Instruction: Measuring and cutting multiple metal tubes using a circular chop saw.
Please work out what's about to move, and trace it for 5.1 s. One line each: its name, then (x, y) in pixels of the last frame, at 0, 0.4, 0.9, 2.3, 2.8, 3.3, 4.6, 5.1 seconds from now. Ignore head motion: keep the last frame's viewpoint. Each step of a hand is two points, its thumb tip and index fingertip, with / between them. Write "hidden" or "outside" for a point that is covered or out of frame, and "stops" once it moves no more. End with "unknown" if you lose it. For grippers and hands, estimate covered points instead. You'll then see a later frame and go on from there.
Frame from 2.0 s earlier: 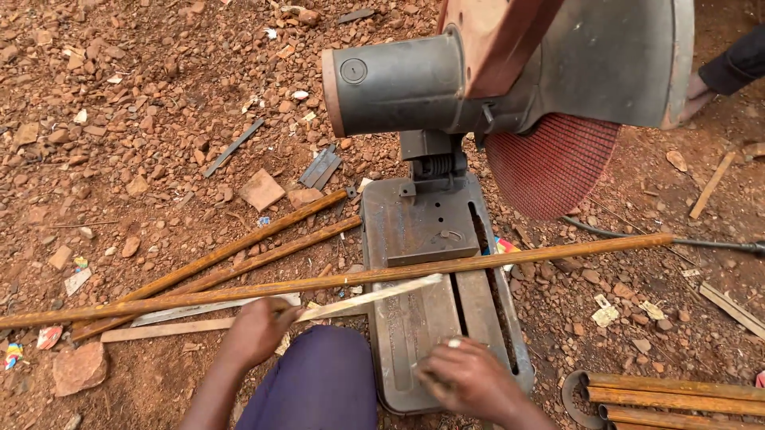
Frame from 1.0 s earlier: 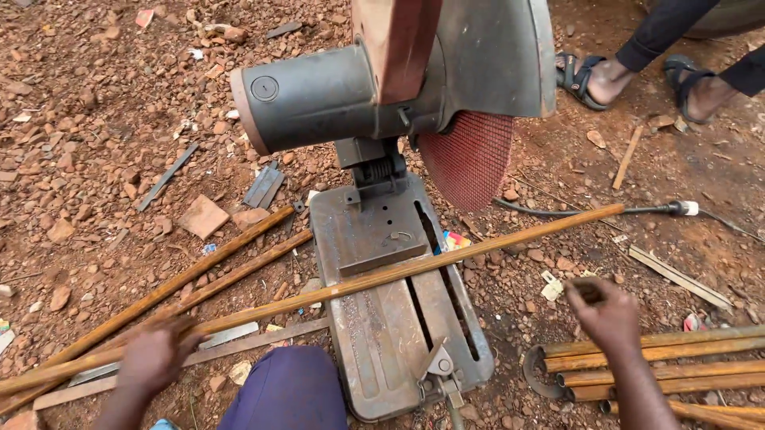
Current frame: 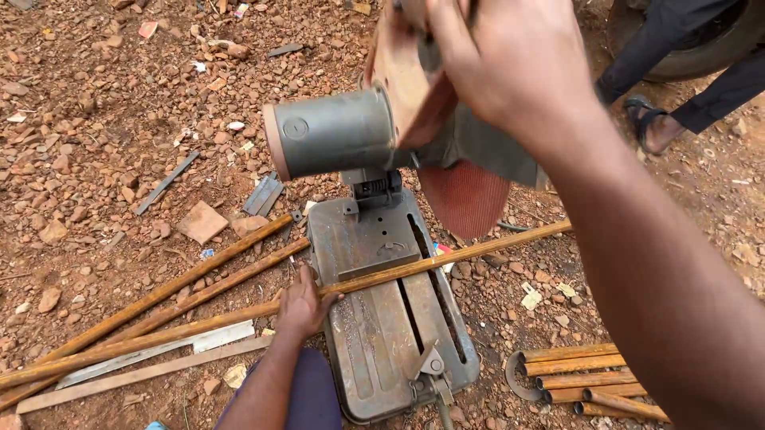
long rusty metal tube: (227, 319) (222, 319) (196, 320) (189, 326) (192, 324) (191, 326) (364, 285) (357, 289)
chop saw head with handle and red disc: (439, 151) (451, 192) (451, 219) (445, 216) (445, 223) (446, 232) (445, 178) (428, 134)
left hand: (341, 293)/(309, 273) (350, 290)/(324, 281) (351, 288)/(328, 285) (348, 290)/(326, 280) (352, 289)/(327, 287) (354, 290)/(328, 290) (344, 296)/(325, 297) (334, 303)/(324, 301)

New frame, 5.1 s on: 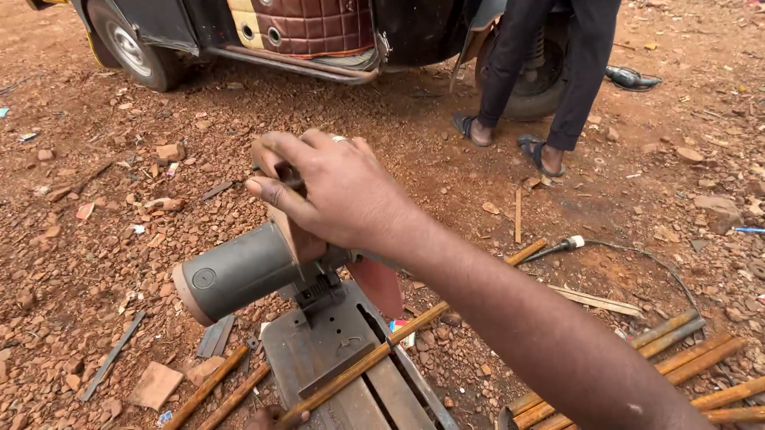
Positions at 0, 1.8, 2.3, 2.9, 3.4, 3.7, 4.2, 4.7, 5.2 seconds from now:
long rusty metal tube: (323, 394) hidden (287, 420) outside stops
short rusty metal tube: (472, 290) (662, 410) outside stops
chop saw head with handle and red disc: (311, 245) (347, 207) stops
right hand: (259, 186)/(269, 142) (646, 393)/(657, 413) (698, 402)/(703, 408) outside outside outside outside outside/(501, 427) (499, 390)/(503, 378)

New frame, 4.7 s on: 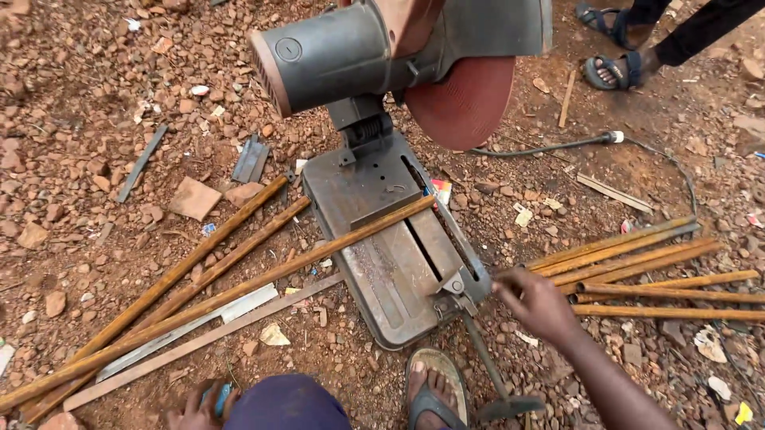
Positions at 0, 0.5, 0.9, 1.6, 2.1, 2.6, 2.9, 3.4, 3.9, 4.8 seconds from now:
blue tape measure: (219, 400) (165, 400) (181, 328) (378, 261) (188, 297) (176, 324) (167, 333) (108, 357) (121, 351) (85, 364)
left hand: (235, 394)/(219, 382) (173, 397)/(159, 385) (164, 310)/(152, 304) (386, 258)/(376, 219) (210, 296)/(203, 286) (194, 314)/(190, 313) (193, 320)/(184, 319) (156, 335)/(146, 331) (161, 329)/(150, 330) (142, 344)/(127, 352)
right hand: (499, 289)/(498, 283) (491, 263)/(495, 256) (506, 247)/(510, 245) (378, 276)/(379, 271) (439, 200)/(443, 199) (436, 204)/(443, 193) (402, 286)/(400, 283) (407, 346)/(402, 345) (349, 381)/(354, 386) (168, 245)/(170, 239)

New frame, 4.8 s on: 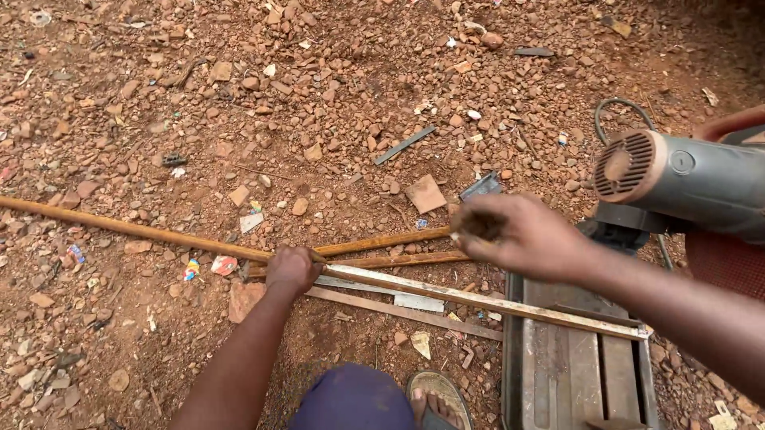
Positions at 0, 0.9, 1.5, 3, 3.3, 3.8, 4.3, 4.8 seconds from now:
right hand: (462, 240)/(459, 234) (346, 280)/(346, 276) (345, 287)/(349, 287) (343, 284)/(345, 281) (344, 277)/(346, 275) (342, 309)/(346, 303) (357, 319)/(346, 278) (346, 330)/(342, 275)

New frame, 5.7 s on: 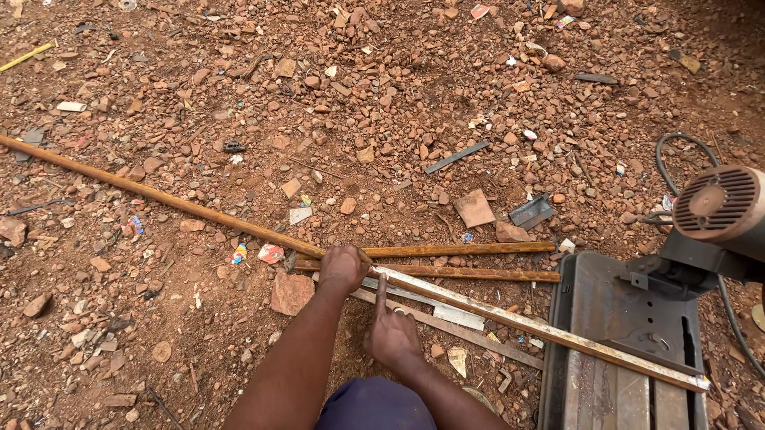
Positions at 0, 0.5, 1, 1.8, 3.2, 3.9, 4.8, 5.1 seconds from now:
right hand: (376, 335)/(387, 278) (378, 339)/(373, 316) (400, 322)/(401, 276) (384, 339)/(367, 304) (390, 295)/(393, 302) (394, 335)/(393, 327) (394, 335)/(396, 330) (391, 340)/(395, 333)

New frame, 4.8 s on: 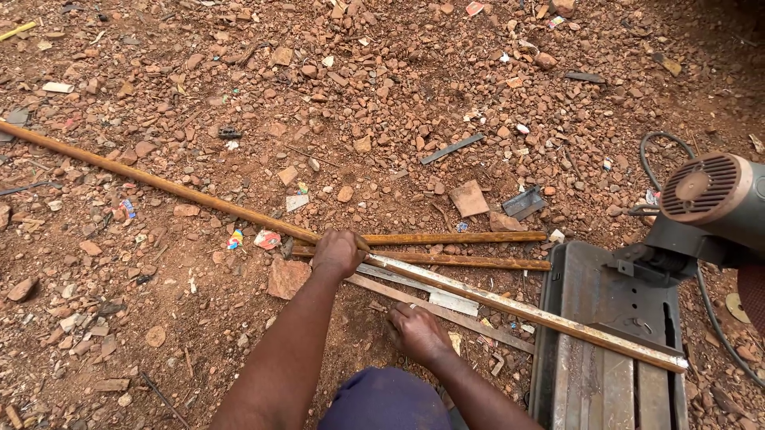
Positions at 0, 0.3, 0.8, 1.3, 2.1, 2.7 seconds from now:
blue tape measure: (349, 250) (352, 251) (352, 250) (350, 251) (350, 252) (391, 273)
left hand: (369, 259)/(368, 257) (370, 256)/(360, 254) (368, 254)/(350, 245) (368, 255)/(365, 253) (369, 259)/(364, 254) (409, 288)/(404, 283)
right hand: (389, 325)/(391, 320) (386, 329)/(389, 323) (382, 336)/(385, 326) (384, 338)/(384, 326) (387, 338)/(389, 331) outside/(633, 420)

